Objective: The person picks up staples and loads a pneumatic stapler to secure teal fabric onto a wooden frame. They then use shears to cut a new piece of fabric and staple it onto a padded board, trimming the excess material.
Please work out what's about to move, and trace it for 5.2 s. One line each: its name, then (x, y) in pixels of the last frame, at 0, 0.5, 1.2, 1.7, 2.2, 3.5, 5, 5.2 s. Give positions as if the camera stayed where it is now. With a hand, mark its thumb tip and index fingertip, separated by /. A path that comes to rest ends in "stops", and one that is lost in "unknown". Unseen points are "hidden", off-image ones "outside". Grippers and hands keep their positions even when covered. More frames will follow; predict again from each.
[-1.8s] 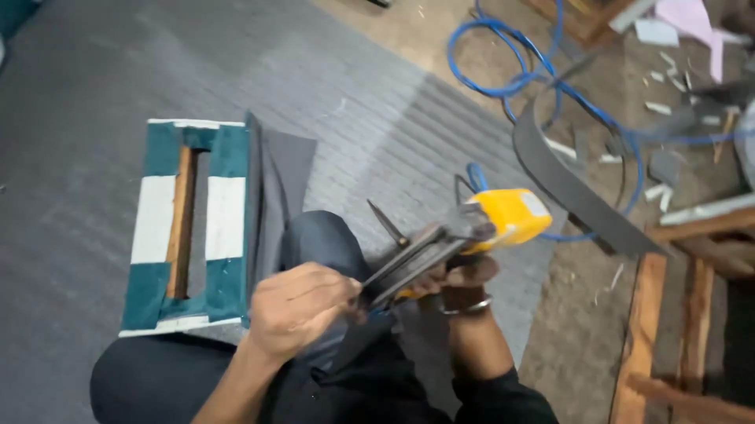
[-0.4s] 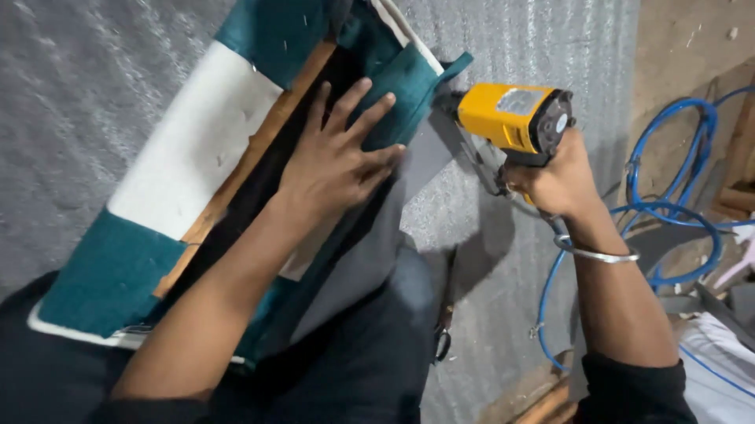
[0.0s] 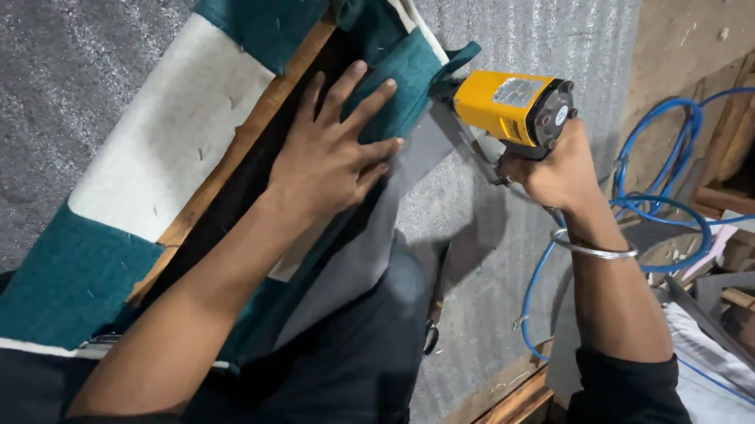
yellow pneumatic stapler: (507, 118) (499, 130) (483, 142) (464, 160) (477, 158) (461, 154) (438, 164) (453, 164)
teal and white padded wooden frame: (222, 177) (217, 178) (226, 170) (235, 166) (251, 160) (252, 155) (256, 150) (262, 145)
teal fabric with grey backing: (372, 224) (367, 233) (363, 230) (366, 230) (387, 209) (391, 203) (387, 200) (391, 189)
left hand: (392, 172)/(397, 149) (391, 171)/(400, 149) (395, 167)/(393, 159) (392, 165)/(403, 124) (372, 190)/(379, 118) (390, 186)/(384, 168) (375, 170)/(377, 129) (371, 192)/(361, 117)
right hand: (509, 163)/(502, 130) (505, 174)/(490, 135) (495, 188)/(477, 151) (479, 202)/(462, 168) (489, 203)/(471, 172) (481, 193)/(462, 160) (458, 206)/(444, 177) (473, 206)/(464, 178)

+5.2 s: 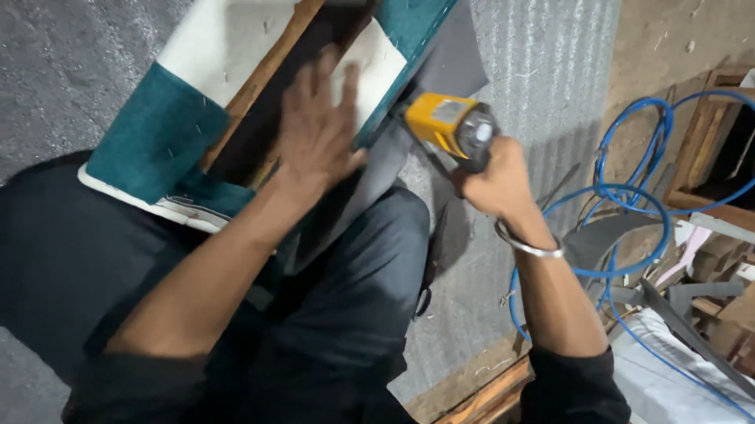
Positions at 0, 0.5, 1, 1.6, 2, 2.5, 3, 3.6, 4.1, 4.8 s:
yellow pneumatic stapler: (448, 132) (532, 147) (472, 120) (467, 97) (452, 110) (440, 123) (484, 123) (464, 106) (460, 108) (436, 128)
teal and white padded wooden frame: (277, 85) (303, 59) (297, 80) (298, 79) (293, 79) (294, 78) (301, 69) (298, 64) (295, 69) (294, 70)
teal fabric with grey backing: (389, 147) (444, 70) (423, 106) (416, 121) (410, 124) (449, 69) (440, 60) (453, 50) (452, 50) (445, 62)
left hand: (370, 153)/(369, 74) (396, 88)/outside (371, 145)/(378, 130) (376, 151)/(379, 131) (373, 150)/(377, 131) (371, 149)/(375, 133) (360, 150)/(342, 43) (374, 132)/(385, 91) (377, 136)/(371, 66) (371, 131)/(366, 63)
right hand: (463, 173)/(457, 146) (531, 191)/(524, 165) (480, 164)/(469, 137) (478, 139)/(465, 108) (463, 149)/(449, 117) (458, 162)/(446, 137) (488, 164)/(473, 126) (476, 149)/(468, 126) (471, 150)/(463, 122) (453, 165)/(440, 137)

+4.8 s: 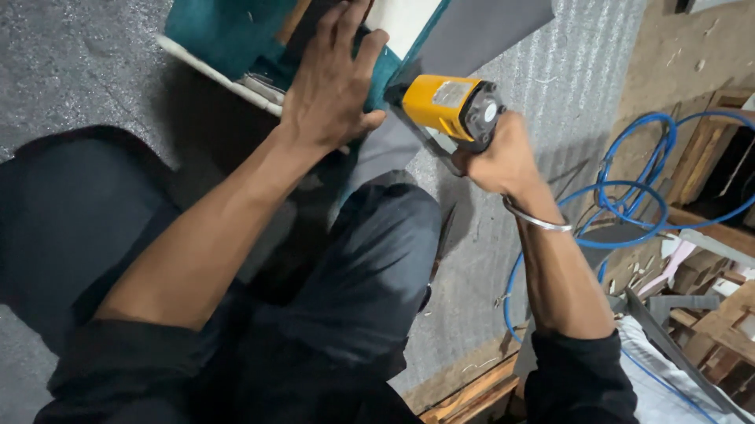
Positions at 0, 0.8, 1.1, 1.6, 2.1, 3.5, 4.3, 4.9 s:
yellow pneumatic stapler: (448, 112) (429, 117) (430, 124) (427, 124) (527, 163) hidden (443, 264) (464, 255)
teal and white padded wooden frame: (304, 35) (298, 32) (313, 26) (306, 27) outside outside outside outside
teal fabric with grey backing: (466, 41) (463, 38) (467, 37) (465, 33) (467, 29) (395, 70) (422, 44) (414, 49)
left hand: (380, 110)/(383, 34) (370, 124)/(386, 35) (362, 141)/(382, 59) (359, 134)/(378, 55) (370, 131)/(375, 19) outside outside outside
right hand: (463, 152)/(452, 121) (451, 155)/(443, 134) (452, 165)/(438, 136) (449, 166)/(436, 135) (517, 193)/(531, 165) outside (482, 197)/(510, 189) (440, 270)/(451, 255)

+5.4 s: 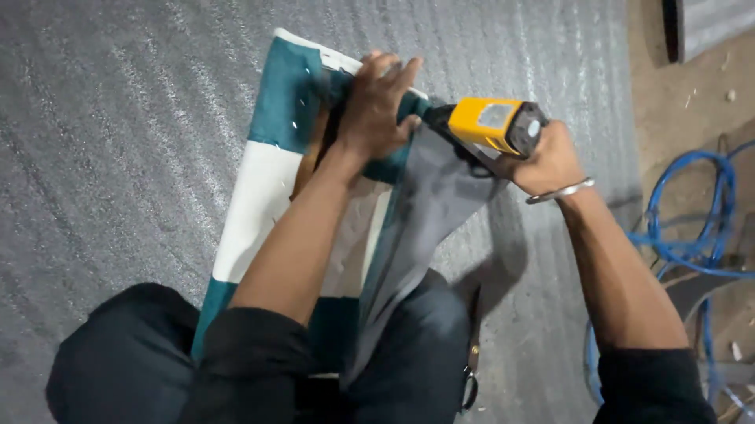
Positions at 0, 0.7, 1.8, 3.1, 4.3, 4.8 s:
yellow pneumatic stapler: (491, 130) (461, 108) (587, 263) stops
teal and white padded wooden frame: (309, 206) (300, 195) (401, 152) (404, 136) (411, 161) (408, 163)
teal fabric with grey backing: (425, 212) (426, 209) (467, 124) (452, 140) (446, 159) (448, 155)
left hand: (416, 116)/(418, 58) (410, 118)/(407, 59) (390, 178)/(404, 159) (410, 216)/(412, 205) (423, 209)/(415, 187) (417, 209)/(420, 180)
right hand: (501, 164)/(493, 133) (488, 130)/(494, 119) (399, 274)/(425, 224) (439, 226)/(437, 217) (423, 213)/(432, 205) (464, 214)/(477, 193)

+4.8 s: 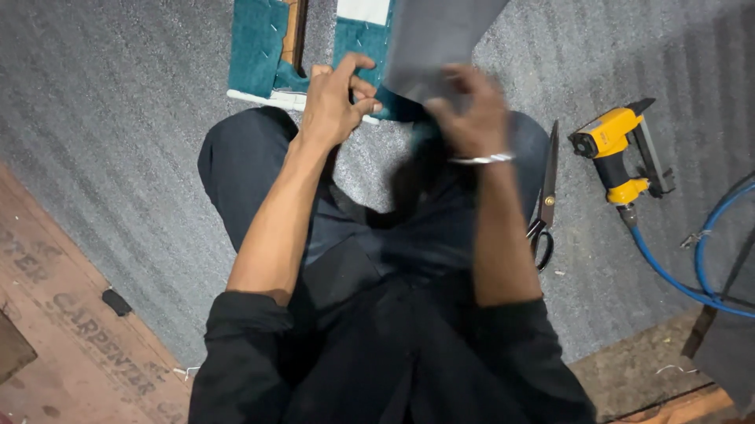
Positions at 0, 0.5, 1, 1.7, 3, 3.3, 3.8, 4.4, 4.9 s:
yellow pneumatic stapler: (616, 148) (608, 121) (490, 139) (419, 112) (562, 256) (530, 244) stops
teal and white padded wooden frame: (311, 41) (288, 76) (265, 89) (263, 80) (226, 56) (226, 56) (141, 38) (157, 54) (154, 27)
teal fabric with grey backing: (434, 41) (425, 52) (429, 37) (452, 7) outside outside outside (228, 46) (221, 25)
left hand: (379, 104)/(373, 69) (371, 112)/(366, 103) (369, 111)/(368, 104) (360, 111)/(371, 113) (409, 110)/(424, 88) (81, 124)/(42, 117) (198, 121)/(152, 121) (37, 122)/(22, 127) (76, 142)/(66, 158)
right hand: (436, 104)/(452, 77) (594, 162)/(623, 143) (508, 175)/(497, 143) (450, 138)/(433, 121) (547, 272)/(583, 258) (474, 218)/(507, 192) (222, 43)/outside (390, 76)/(412, 83) (394, 28)/(406, 21)

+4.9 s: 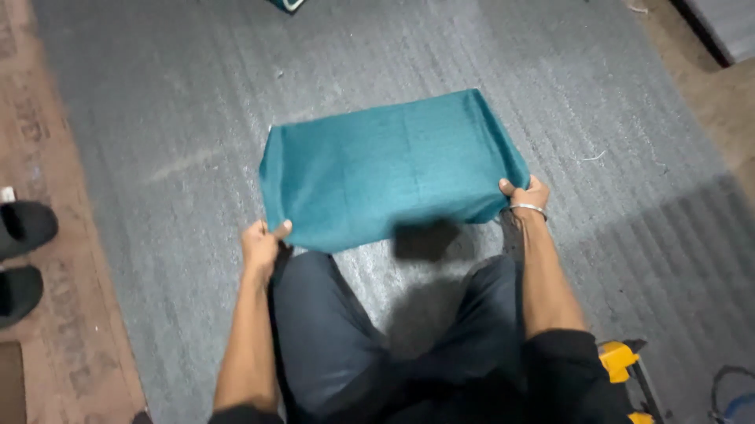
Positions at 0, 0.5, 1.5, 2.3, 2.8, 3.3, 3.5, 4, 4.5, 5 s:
teal and white padded wooden frame: (387, 165) (408, 145) (480, 183) (492, 174) (483, 161) (465, 153) stops
teal fabric with grey backing: (389, 171) (399, 166) (444, 187) (428, 150) (417, 140) (392, 132) (377, 131) (377, 133) (391, 148) (389, 151)
black-handled shears: (581, 331) (581, 331) (581, 331) (581, 331) (565, 337) (523, 375) (490, 351) (480, 343) (492, 299) (487, 297)
left hand: (292, 225)/(281, 233) (389, 276)/(381, 285) (455, 278)/(446, 238) (453, 243)/(483, 212) (485, 232)/(483, 219) (501, 200)/(496, 200) (473, 217)/(469, 216) (452, 226)/(454, 217) (475, 236)/(478, 238) (471, 231)/(476, 237)
right hand: (500, 181)/(508, 178) (498, 108)/(507, 109) (505, 177)/(505, 186) (593, 347)/(603, 343) (544, 384)/(566, 377) outside outside (481, 405)/(480, 415) (487, 355)/(482, 357) (485, 347)/(480, 353)

